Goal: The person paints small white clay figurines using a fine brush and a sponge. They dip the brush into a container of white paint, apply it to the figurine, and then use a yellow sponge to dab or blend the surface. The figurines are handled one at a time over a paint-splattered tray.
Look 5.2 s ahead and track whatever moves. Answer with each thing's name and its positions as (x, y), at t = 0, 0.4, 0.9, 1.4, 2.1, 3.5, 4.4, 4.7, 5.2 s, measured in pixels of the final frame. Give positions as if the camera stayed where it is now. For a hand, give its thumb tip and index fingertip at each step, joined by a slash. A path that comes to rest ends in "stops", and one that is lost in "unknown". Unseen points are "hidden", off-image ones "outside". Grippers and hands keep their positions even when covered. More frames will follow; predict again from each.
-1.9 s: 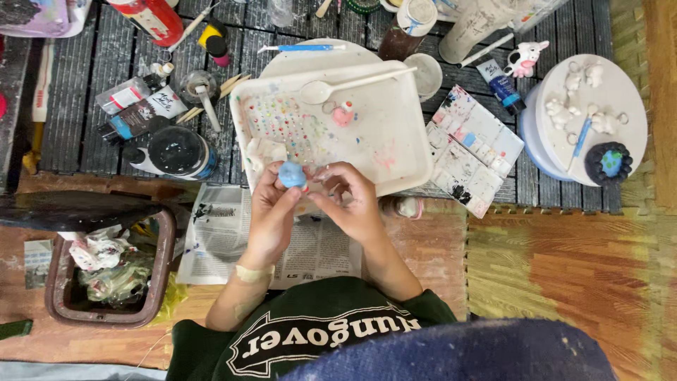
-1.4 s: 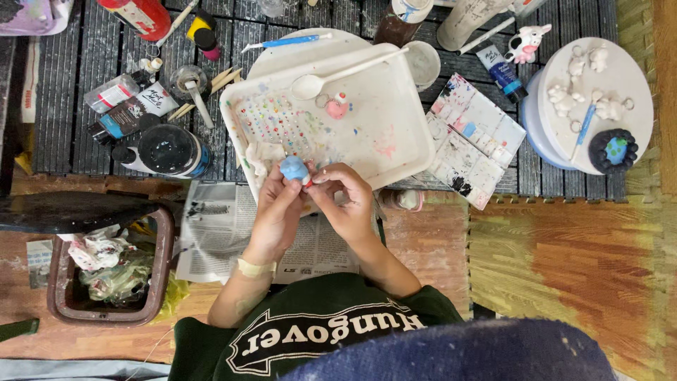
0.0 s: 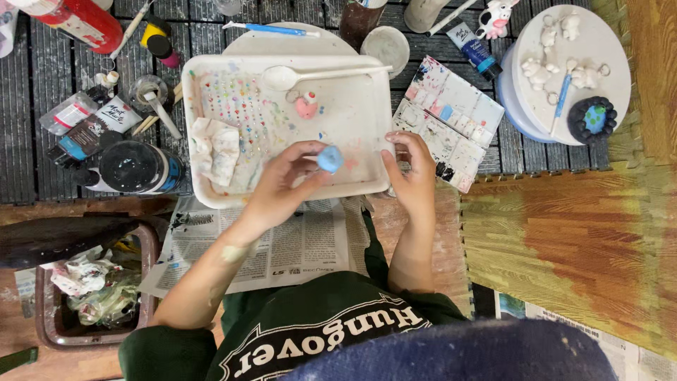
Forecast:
blue painted figurine keychain: (330, 160) (369, 122) (379, 106) (378, 112) (376, 111) (375, 93) (334, 142) (312, 149) (198, 156)
left hand: (326, 177)/(326, 150) (365, 135)/(369, 113) (374, 118)/(377, 96) (375, 123)/(379, 102) (374, 126)/(376, 84) (368, 108)/(370, 70) (330, 159)/(341, 129) (308, 166)/(317, 139) (193, 171)/(198, 143)
right hand: (385, 152)/(391, 140) (399, 150)/(403, 134) (407, 144)/(409, 135) (407, 144)/(405, 140) (405, 143)/(403, 139) (406, 143)/(403, 140) (404, 143)/(403, 141) (404, 143)/(402, 139) (410, 140)/(409, 136)

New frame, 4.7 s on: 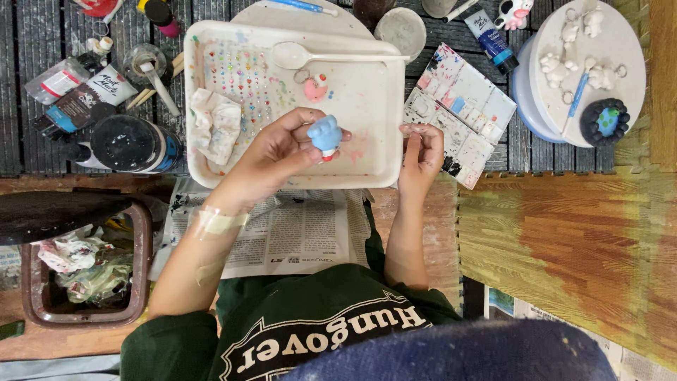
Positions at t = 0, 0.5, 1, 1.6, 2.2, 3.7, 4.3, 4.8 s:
blue painted figurine keychain: (326, 134) (203, 135) (160, 120) (199, 128) (224, 133) (205, 148) (317, 138) (327, 140)
left hand: (321, 153)/(331, 125) (198, 151)/(204, 120) (150, 135)/(161, 106) (205, 144)/(189, 120) (238, 147)/(213, 120) (222, 163)/(192, 140) (318, 155)/(310, 125) (324, 154)/(318, 126)
right hand: (416, 134)/(415, 130) (423, 130)/(423, 127) (379, 138)/(382, 135) (376, 141)/(376, 139) (372, 143)/(372, 140) (311, 151)/(307, 131) (386, 143)/(384, 128) (407, 113)/(415, 96)

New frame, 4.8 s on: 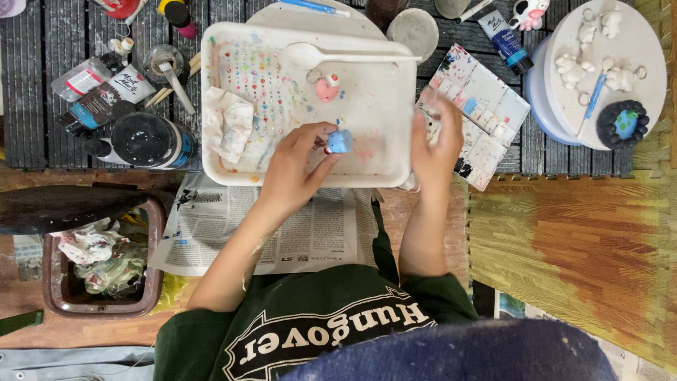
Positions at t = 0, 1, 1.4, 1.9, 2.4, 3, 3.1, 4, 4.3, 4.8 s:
blue painted figurine keychain: (340, 142) (355, 133) (284, 74) (276, 55) stops
left hand: (336, 156)/(331, 128) (356, 148)/(344, 121) (288, 92)/(274, 67) (281, 72)/(269, 48) (282, 64)/(277, 33) (282, 67)/(279, 41) (281, 68)/(276, 40) (273, 68)/(270, 43) (279, 66)/(274, 42) (277, 68)/(269, 39)
right hand: (420, 115)/(429, 98) (409, 95)/(413, 80) (393, 120)/(398, 111) (390, 104)/(394, 92) (389, 100)/(392, 88) (382, 91)/(403, 55) (388, 80)/(424, 36) (393, 68)/(401, 64) stops

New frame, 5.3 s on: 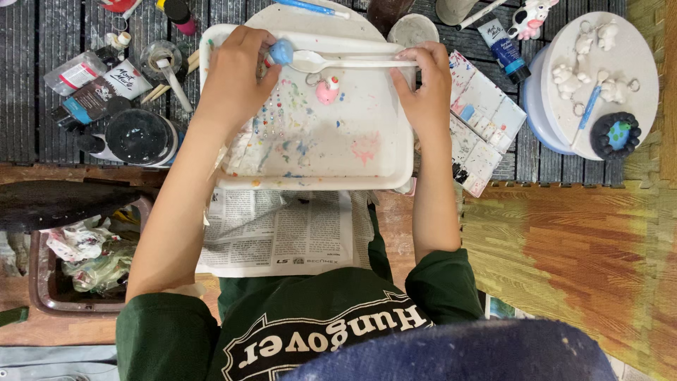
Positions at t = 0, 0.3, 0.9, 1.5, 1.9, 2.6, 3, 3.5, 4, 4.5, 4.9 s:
white plastic spoon: (349, 64) (349, 64) (357, 59) (356, 58) (355, 58) (362, 53) stops
left hand: (281, 64)/(274, 37) (282, 61)/(274, 38) (282, 64)/(275, 37) (287, 66)/(280, 44) (276, 67)/(268, 44) (366, 236)/(368, 172) (370, 191)/(372, 145) (409, 177)/(402, 103) (377, 203)/(395, 204) (402, 198)/(413, 168) (385, 188)/(398, 177)
right hand: (394, 72)/(402, 62) (391, 72)/(399, 58) (400, 60)/(429, 23) (401, 62)/(423, 30) (404, 66)/(449, 30) (355, 220)/(364, 149) (382, 194)/(328, 166) (382, 184)/(381, 129) (348, 211)/(348, 197) (435, 179)/(407, 195) (454, 166)/(444, 178)

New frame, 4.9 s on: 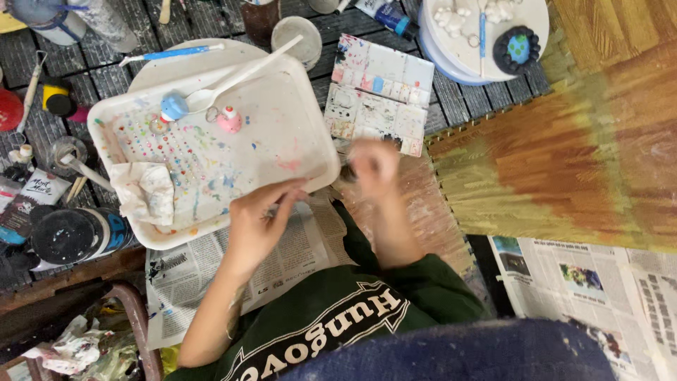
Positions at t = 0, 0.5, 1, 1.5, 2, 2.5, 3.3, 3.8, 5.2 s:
white clay figurine keychain: (451, 20) (451, 20) (447, 8) (374, 80) (314, 105) (315, 112) (156, 215) (102, 237) (126, 199)
white clay figurine keychain: hidden hidden hidden hidden hidden outside (425, 7) (241, 178) (223, 207)
left hand: (295, 192)/(301, 177) (343, 160)/(343, 120) (343, 151)/(344, 120) (339, 101)/(341, 80) (312, 100)/(310, 80) (308, 91)/(321, 79) (156, 222)/(150, 190) (97, 231)/(68, 223) (249, 221)/(219, 199)
right hand: (355, 143)/(355, 157) (419, 28)/(433, 3) (455, 6)/outside (372, 87)/(379, 72) (424, 24)/(433, 5) outside (438, 8)/outside (268, 160)/(248, 163) (254, 187)/(215, 175)

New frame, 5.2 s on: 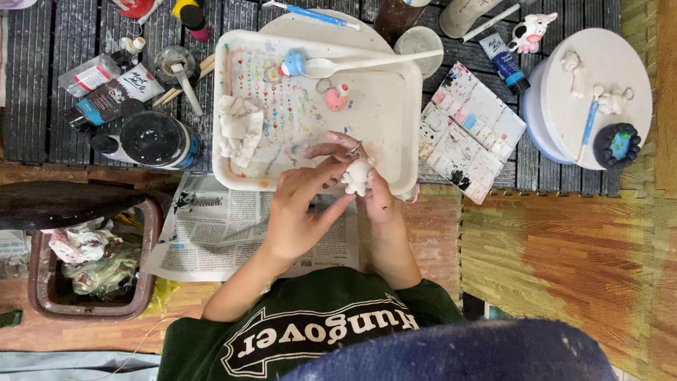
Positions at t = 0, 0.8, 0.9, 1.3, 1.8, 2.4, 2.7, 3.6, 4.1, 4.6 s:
white clay figurine keychain: (358, 177) (352, 169) (352, 169) (354, 171) (348, 171) (306, 164) (311, 167) (321, 182) (309, 174) (308, 174)
left hand: (349, 197)/(341, 165) (337, 189)/(332, 169) (337, 189)/(332, 169) (339, 191)/(335, 168) (337, 193)/(328, 164) (305, 177)/(298, 150) (306, 178)/(306, 154) (317, 188)/(320, 169) (304, 180)/(303, 162) (307, 184)/(304, 163)
right hand: (372, 168)/(330, 137) (358, 175)/(348, 151) (358, 175)/(348, 151) (360, 178)/(348, 153) (348, 179)/(347, 153) (347, 167)/(348, 151) (323, 183)/(330, 162) (339, 179)/(343, 173) (328, 181)/(330, 164) (317, 190)/(335, 141)

